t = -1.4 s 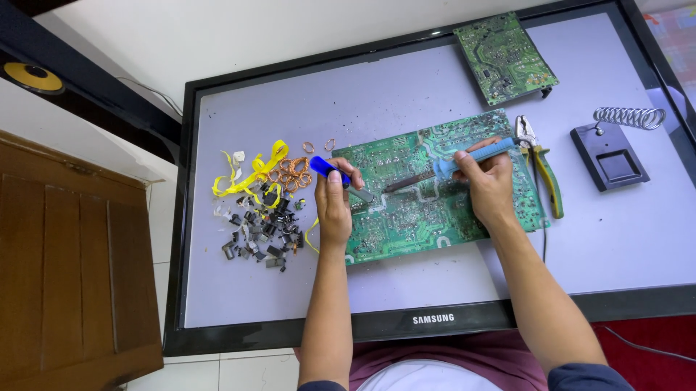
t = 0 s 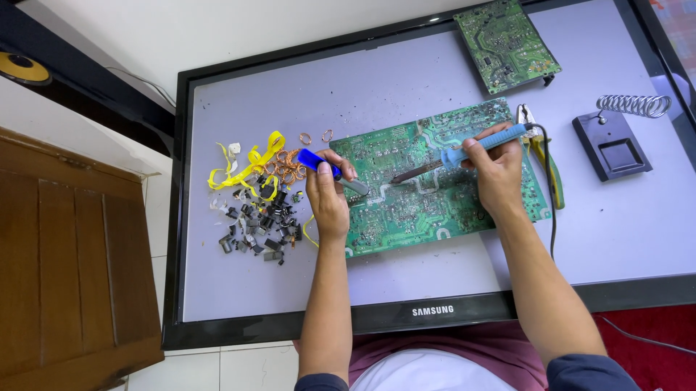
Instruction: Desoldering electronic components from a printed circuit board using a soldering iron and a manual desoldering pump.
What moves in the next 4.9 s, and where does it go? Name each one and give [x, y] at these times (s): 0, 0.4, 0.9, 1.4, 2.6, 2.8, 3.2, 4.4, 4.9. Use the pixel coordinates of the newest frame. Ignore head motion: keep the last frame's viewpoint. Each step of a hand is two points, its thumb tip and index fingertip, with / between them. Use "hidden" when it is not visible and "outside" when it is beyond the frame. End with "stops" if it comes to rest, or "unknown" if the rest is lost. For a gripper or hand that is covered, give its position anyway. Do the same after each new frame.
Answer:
light blue soldering iron: [459, 155] [458, 155] [454, 157] [454, 156] [443, 161] [446, 159] [443, 160] stops
right hand: [467, 138]/[480, 139] [468, 136]/[480, 137] [463, 140]/[475, 140] [462, 139]/[473, 139] [449, 146]/[459, 146] [453, 143]/[463, 143] [449, 145]/[461, 144] [454, 147]/[465, 145] [448, 150]/[461, 148]

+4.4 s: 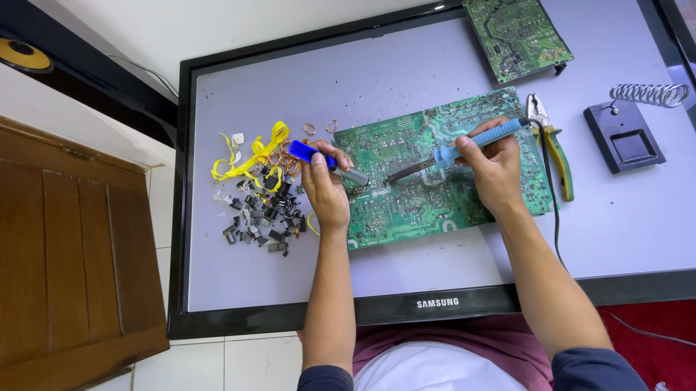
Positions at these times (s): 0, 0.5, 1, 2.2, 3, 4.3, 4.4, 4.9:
light blue soldering iron: [452, 153] [449, 155] [447, 156] [458, 151] [449, 152] [444, 161] [442, 166] [436, 175]
blue and grey desoldering pump: [327, 164] [328, 164] [328, 164] [346, 167] [330, 174] [338, 166] stops
left hand: [316, 154]/[332, 152] [317, 155]/[333, 153] [317, 154]/[332, 152] [364, 160]/[356, 156] [292, 178]/[338, 169] [331, 160]/[351, 163] [334, 160]/[351, 160] [326, 159]/[348, 160]
right hand: [462, 137]/[473, 135] [456, 140]/[469, 138] [449, 145]/[465, 138] [465, 135]/[478, 133] [453, 141]/[472, 129] [444, 157]/[463, 145] [436, 169]/[452, 154] [428, 183]/[441, 172]

